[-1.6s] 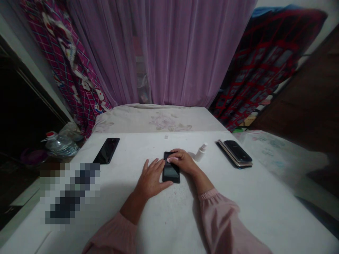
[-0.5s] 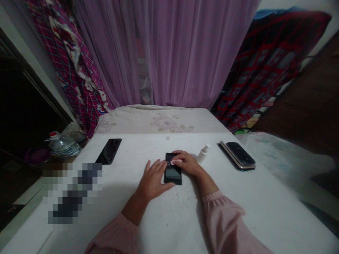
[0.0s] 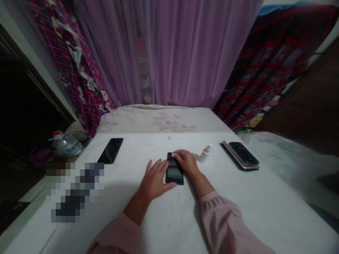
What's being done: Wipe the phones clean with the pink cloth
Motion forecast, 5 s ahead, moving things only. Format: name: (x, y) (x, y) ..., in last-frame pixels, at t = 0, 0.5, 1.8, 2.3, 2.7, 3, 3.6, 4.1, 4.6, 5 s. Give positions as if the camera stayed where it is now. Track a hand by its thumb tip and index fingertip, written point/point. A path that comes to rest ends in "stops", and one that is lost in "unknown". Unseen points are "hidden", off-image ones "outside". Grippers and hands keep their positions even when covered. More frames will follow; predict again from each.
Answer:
small pink cloth: (174, 155) (177, 161) (173, 157) (173, 157) (173, 157) (176, 164) (174, 154) stops
right hand: (174, 154)/(172, 155) (175, 162)/(174, 162) (173, 157)/(170, 157) (173, 157)/(170, 156) (173, 157)/(170, 157) (173, 166)/(172, 166) (174, 154)/(171, 154) stops

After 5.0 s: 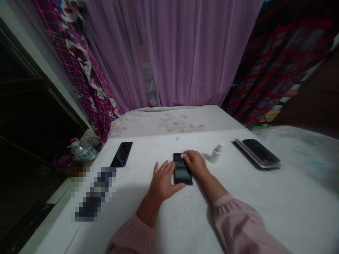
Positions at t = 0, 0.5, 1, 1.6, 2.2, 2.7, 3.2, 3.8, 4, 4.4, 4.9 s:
small pink cloth: (183, 155) (184, 158) (183, 155) (185, 162) (185, 159) (184, 155) (186, 163) (183, 156) (183, 156) (185, 163) (183, 154)
right hand: (183, 155)/(181, 156) (183, 157)/(182, 160) (183, 154)/(181, 156) (183, 162)/(182, 163) (183, 159)/(183, 160) (183, 155)/(181, 156) (184, 164)/(184, 164) (182, 155)/(181, 156) (182, 157)/(181, 158) (183, 163)/(182, 163) (183, 154)/(182, 155)

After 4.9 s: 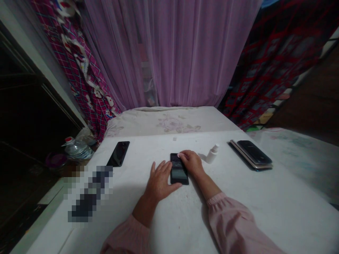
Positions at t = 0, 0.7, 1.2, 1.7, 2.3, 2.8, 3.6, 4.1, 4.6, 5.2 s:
small pink cloth: (180, 155) (181, 164) (180, 155) (180, 161) (179, 156) (181, 164) (180, 156) (181, 164) (179, 156) (179, 160)
right hand: (180, 154)/(178, 156) (178, 165)/(178, 165) (179, 155)/(178, 156) (177, 161)/(177, 161) (178, 156)/(178, 157) (178, 164)/(177, 163) (180, 155)/(179, 156) (178, 164)/(177, 164) (178, 155)/(178, 156) (177, 159)/(177, 159)

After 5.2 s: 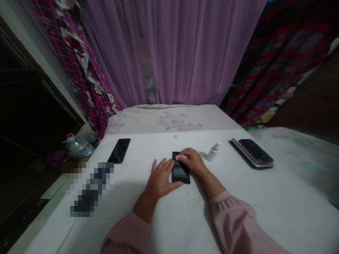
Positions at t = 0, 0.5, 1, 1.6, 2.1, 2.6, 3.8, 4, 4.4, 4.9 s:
small pink cloth: (180, 157) (180, 153) (183, 160) (185, 158) (184, 154) (185, 163) (185, 163) (183, 160) (183, 153) (184, 162)
right hand: (177, 156)/(177, 157) (180, 152)/(180, 154) (180, 160)/(180, 160) (183, 158)/(183, 159) (183, 154)/(182, 155) (182, 164)/(183, 164) (182, 165)/(182, 165) (181, 160)/(180, 160) (182, 154)/(181, 154) (181, 162)/(181, 162)

